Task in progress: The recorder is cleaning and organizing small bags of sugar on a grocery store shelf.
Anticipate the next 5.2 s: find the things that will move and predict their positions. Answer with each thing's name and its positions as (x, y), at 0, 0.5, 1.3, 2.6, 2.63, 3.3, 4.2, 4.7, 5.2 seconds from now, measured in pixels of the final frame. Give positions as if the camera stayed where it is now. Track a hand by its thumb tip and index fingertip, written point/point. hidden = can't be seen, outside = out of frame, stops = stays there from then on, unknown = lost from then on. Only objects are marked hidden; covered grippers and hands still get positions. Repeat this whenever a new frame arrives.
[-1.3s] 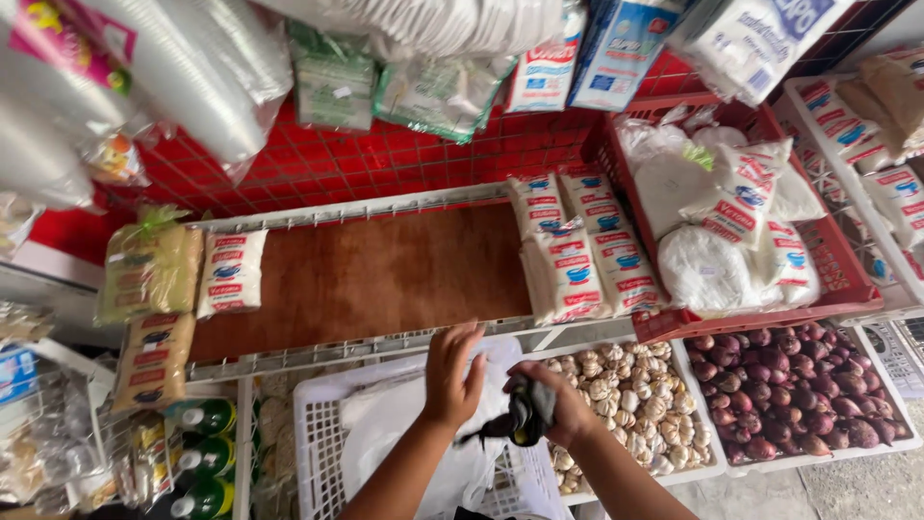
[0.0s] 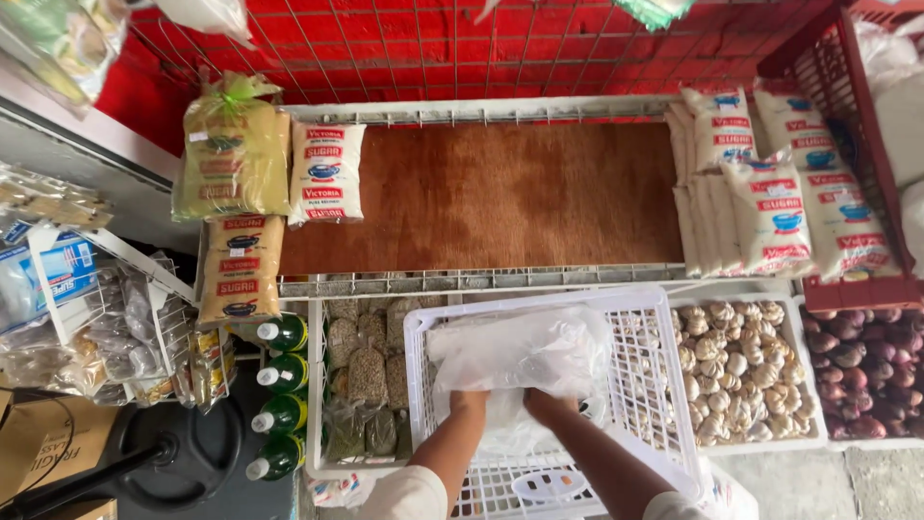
gray cleaning cloth with black trim: hidden (624, 397) (557, 417) (558, 411) (556, 407) (604, 384) (560, 309) (585, 386) (633, 337)
small Victoria white sugar bag: hidden hidden hidden (525, 405) (525, 405) (529, 354) (526, 303) (526, 296) (569, 351)
left hand: (481, 384)/(480, 375) (507, 387)/(506, 372) (543, 397)/(546, 374) (503, 405)/(527, 372) (501, 403)/(525, 369) (498, 343)/(524, 318) (488, 294)/(552, 293) (503, 312)/(516, 274) (553, 367)/(557, 301)
right hand: (524, 379)/(536, 354) (544, 357)/(553, 337) (543, 382)/(546, 366) (554, 414)/(550, 410) (555, 410)/(556, 409) (623, 361)/(604, 346) (539, 388)/(520, 335) (624, 403)/(604, 374) (616, 328)/(609, 300)

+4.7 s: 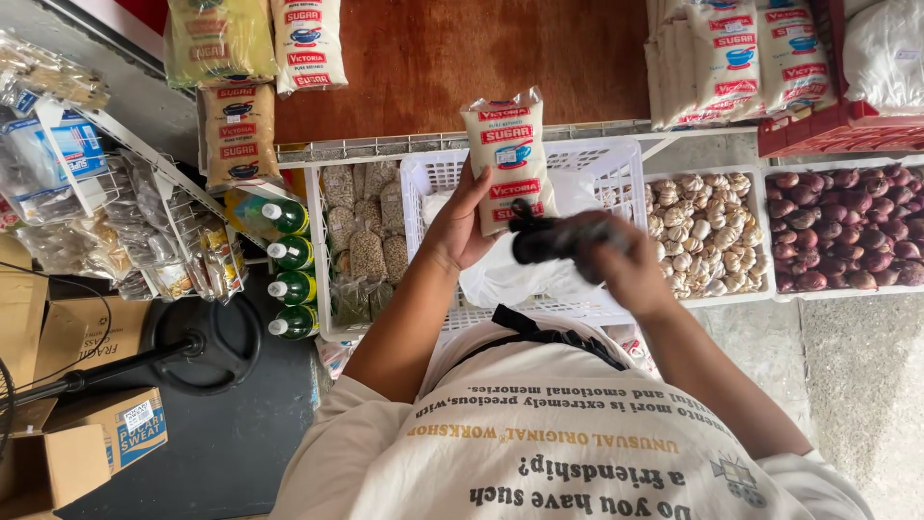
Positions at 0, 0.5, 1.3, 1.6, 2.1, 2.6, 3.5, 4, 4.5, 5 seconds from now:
gray cleaning cloth with black trim: (563, 240) (605, 186) (504, 155) (506, 146) (543, 228) (565, 236) (664, 143) (657, 98) (679, 90) (674, 128)
small Victoria white sugar bag: (508, 159) (548, 205) (481, 182) (500, 200) (489, 172) (558, 150) (688, 44) (678, 22) (690, 6) outside
left hand: (486, 172)/(499, 142) (531, 212)/(537, 165) (453, 165)/(508, 145) (460, 161)/(514, 150) (441, 145)/(485, 125) (489, 131)/(511, 123) (676, 3)/(664, 3) (662, 7)/outside outside outside
right hand: (597, 250)/(580, 227) (589, 176)/(584, 156) (483, 231)/(476, 154) (504, 178)/(494, 124) (519, 251)/(526, 158) (568, 202)/(570, 175) (701, 84)/(666, 98) (698, 53)/(666, 59) (701, 43)/(695, 29) (676, 53)/(678, 30)

